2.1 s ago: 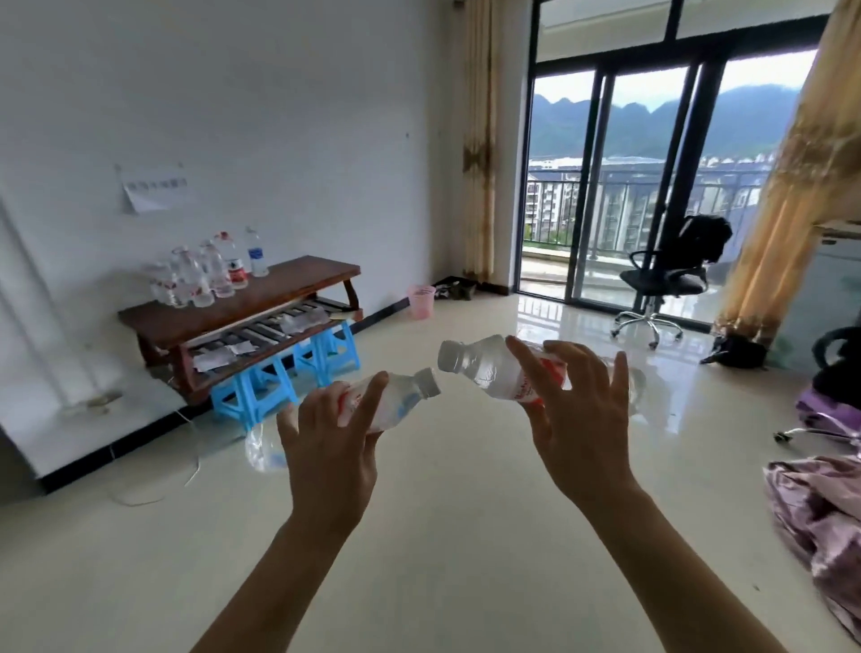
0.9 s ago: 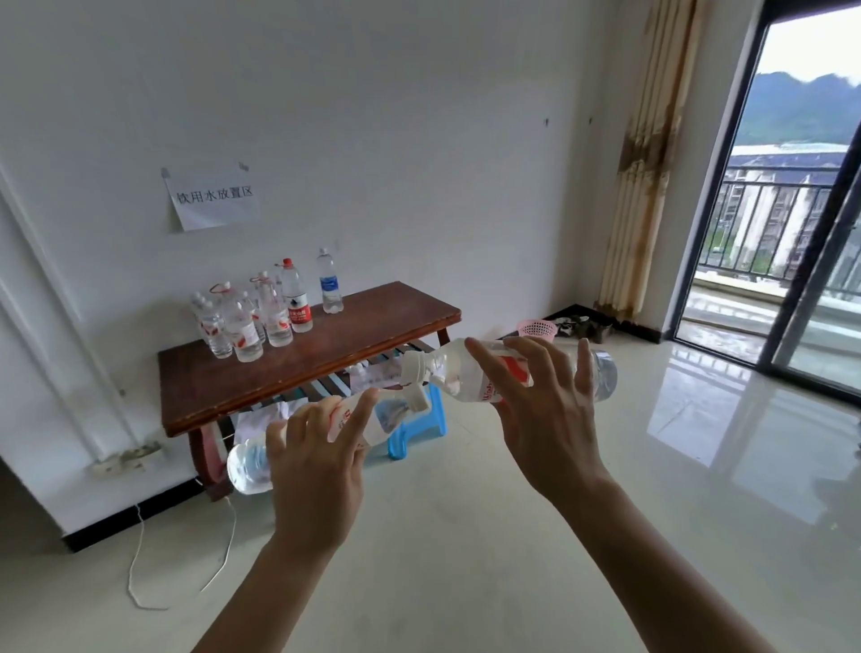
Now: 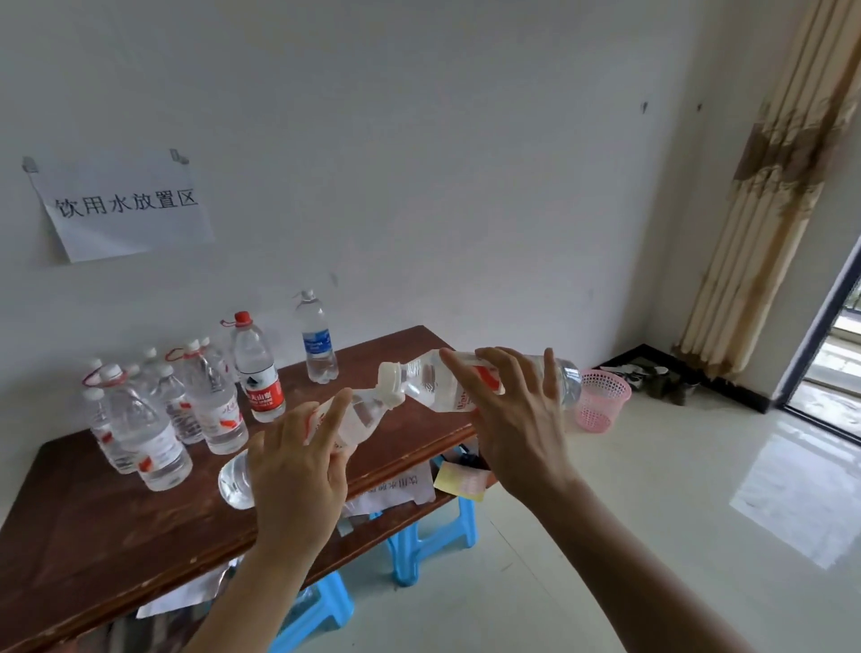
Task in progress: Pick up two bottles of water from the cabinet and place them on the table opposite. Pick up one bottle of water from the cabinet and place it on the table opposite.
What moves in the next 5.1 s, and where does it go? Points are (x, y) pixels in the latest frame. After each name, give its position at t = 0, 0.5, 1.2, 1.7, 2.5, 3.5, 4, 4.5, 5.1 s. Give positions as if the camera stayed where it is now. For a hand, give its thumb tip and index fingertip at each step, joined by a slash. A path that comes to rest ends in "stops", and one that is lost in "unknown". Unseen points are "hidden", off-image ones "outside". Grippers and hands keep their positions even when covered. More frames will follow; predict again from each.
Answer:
small water bottle with white cap: (309, 442) (346, 341) (340, 315) (344, 330) (349, 320) (351, 323) hidden hidden hidden
small water bottle with white cap: (482, 381) (439, 301) (399, 290) (373, 304) (380, 309) (382, 313) hidden hidden hidden
left hand: (344, 452)/(342, 388) (369, 360)/(360, 316) (350, 322)/(329, 314) (353, 335)/(331, 330) (354, 329)/(332, 317) (356, 406)/(342, 420) (139, 464)/(69, 458) unknown
right hand: (475, 415)/(453, 343) (440, 333)/(428, 287) (404, 315)/(393, 284) (368, 314)/(381, 301) (376, 325)/(387, 312) (379, 376)/(373, 377) (192, 389)/(161, 369) unknown

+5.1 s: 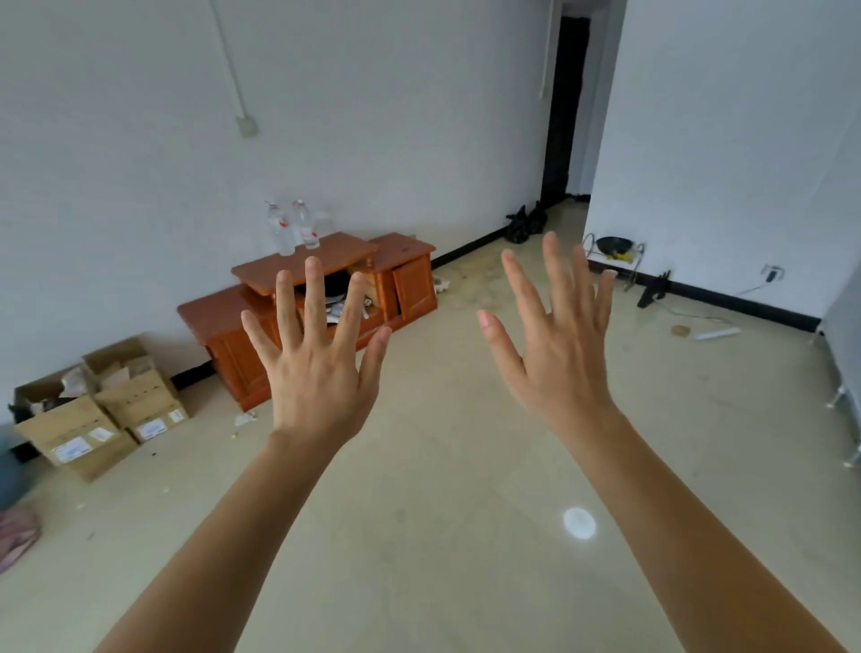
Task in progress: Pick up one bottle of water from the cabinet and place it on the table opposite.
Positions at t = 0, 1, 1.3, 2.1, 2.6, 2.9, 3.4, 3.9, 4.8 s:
large wide water bottle with red handle: (281, 230) (281, 230) (281, 230) (281, 230) (281, 230) (281, 230) (276, 227) (265, 240) (289, 266)
left hand: (379, 328)/(351, 276) (333, 200)/(320, 185) (329, 174)/(318, 162) (291, 174)/(280, 165) (288, 180)/(277, 173) (282, 193)/(268, 187) (280, 212)/(271, 204) (264, 222)/(250, 221) (287, 263)/(276, 252)
right hand: (488, 306)/(512, 251) (365, 189)/(373, 169) (358, 166)/(363, 150) (310, 166)/(315, 152) (306, 170)/(311, 159) (295, 195)/(298, 187) (273, 233)/(284, 228) (275, 242)/(277, 236) (297, 260)/(284, 247)

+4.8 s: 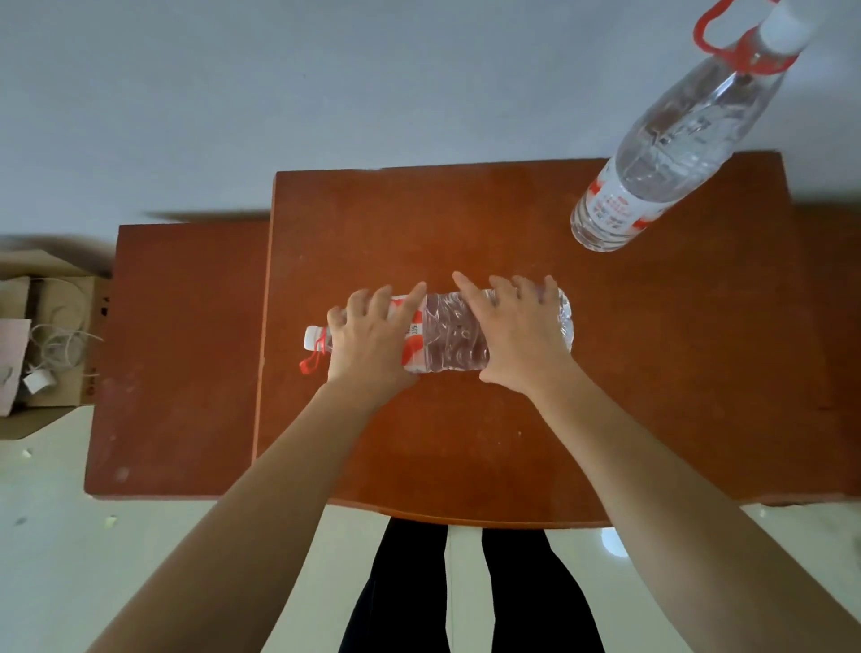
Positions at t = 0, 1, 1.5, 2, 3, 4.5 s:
large wide water bottle with red handle: (441, 333) (477, 487) outside hidden hidden hidden
left hand: (422, 367)/(417, 276) (466, 545)/(440, 465) outside unknown
right hand: (470, 372)/(462, 267) (544, 506)/(486, 439) outside unknown

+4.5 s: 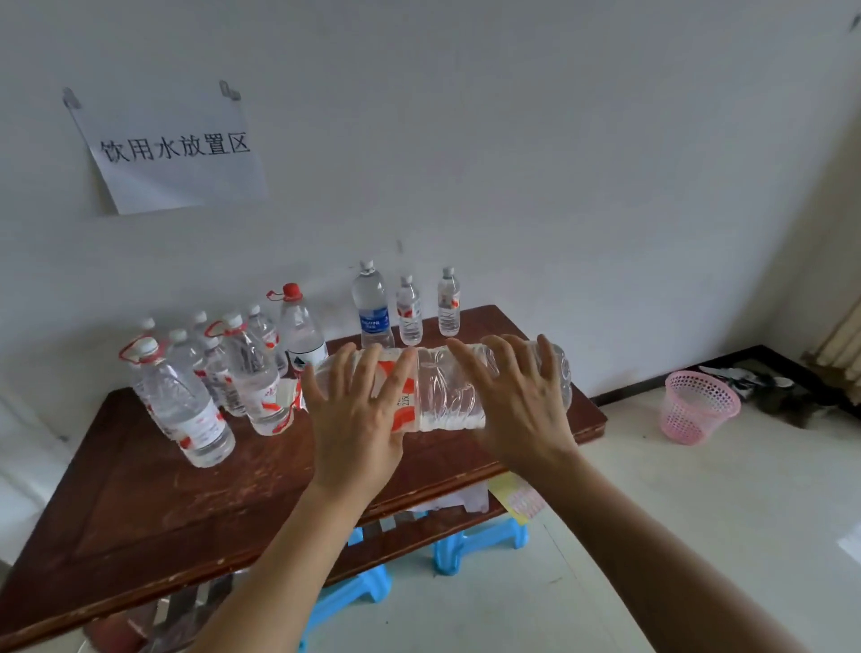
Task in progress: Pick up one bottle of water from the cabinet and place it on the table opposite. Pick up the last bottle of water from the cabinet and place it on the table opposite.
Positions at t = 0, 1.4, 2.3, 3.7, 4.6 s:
large wide water bottle with red handle: (433, 388) (422, 395) (377, 332) hidden hidden
left hand: (398, 433)/(403, 349) (390, 373)/(390, 401) (394, 317)/(360, 295) unknown
right hand: (486, 430)/(459, 342) (444, 406)/(429, 370) (390, 368)/(389, 334) unknown

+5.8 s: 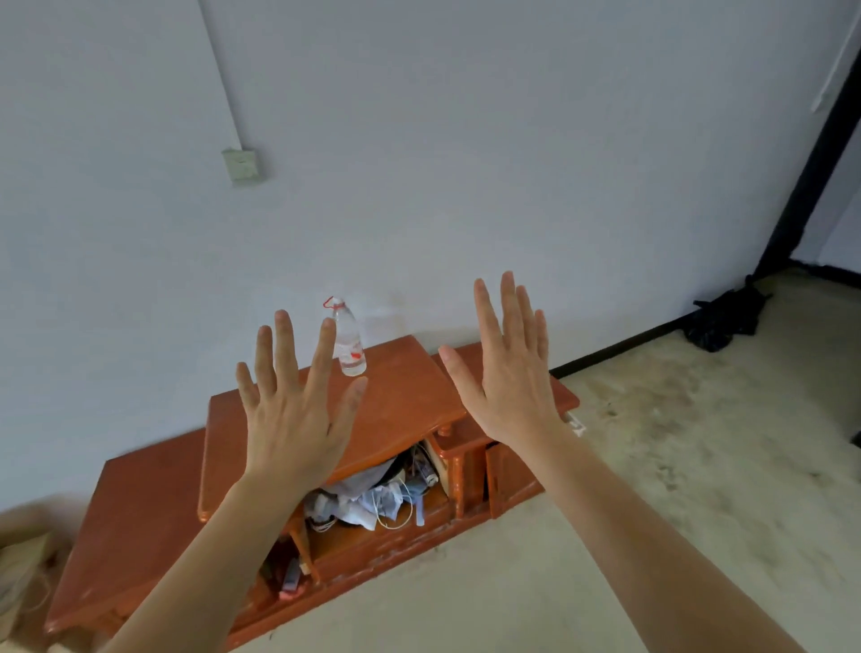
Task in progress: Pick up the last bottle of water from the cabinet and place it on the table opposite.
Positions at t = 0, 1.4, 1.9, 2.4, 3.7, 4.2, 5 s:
tall slim water bottle with red handle: (346, 338) (349, 326) (336, 339) (356, 426) outside hidden hidden
left hand: (358, 380)/(324, 322) (357, 312)/(346, 302) (335, 321)/(327, 318) (330, 415)/(322, 433) outside unknown
right hand: (446, 345)/(485, 280) (340, 351)/(364, 329) (337, 363)/(345, 350) (374, 430)/(364, 408) outside unknown

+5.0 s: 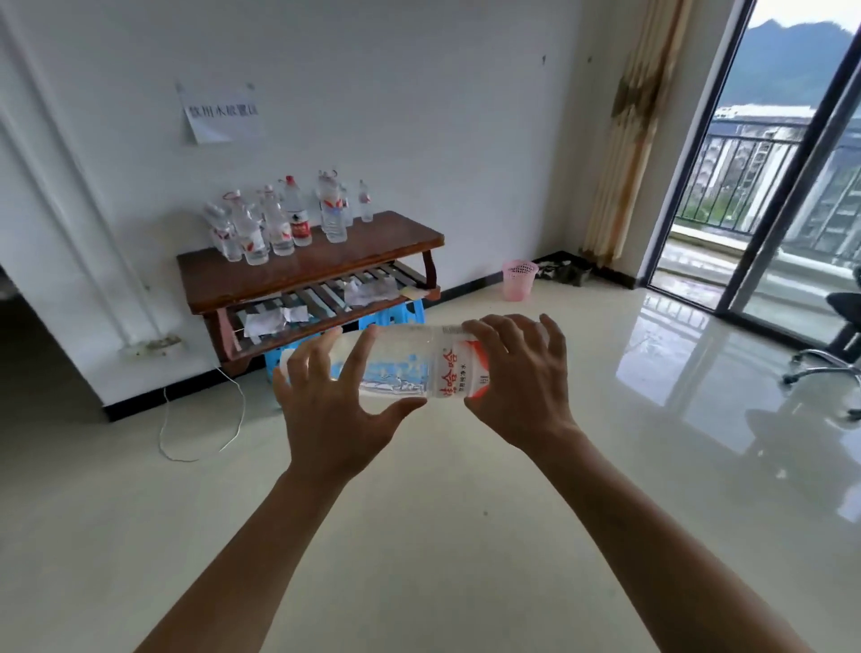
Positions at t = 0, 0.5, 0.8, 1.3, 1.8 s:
tall slim water bottle with red handle: (414, 364) (390, 231) (399, 206) (355, 177) (341, 186)
left hand: (416, 390)/(364, 327) (393, 245)/(364, 212) (399, 215)/(379, 189) (355, 183)/(337, 164) (318, 168)/(301, 178)
right hand: (465, 384)/(471, 326) (425, 249)/(426, 212) (426, 222)/(427, 194) (373, 191)/(374, 166) (358, 198)/(356, 178)

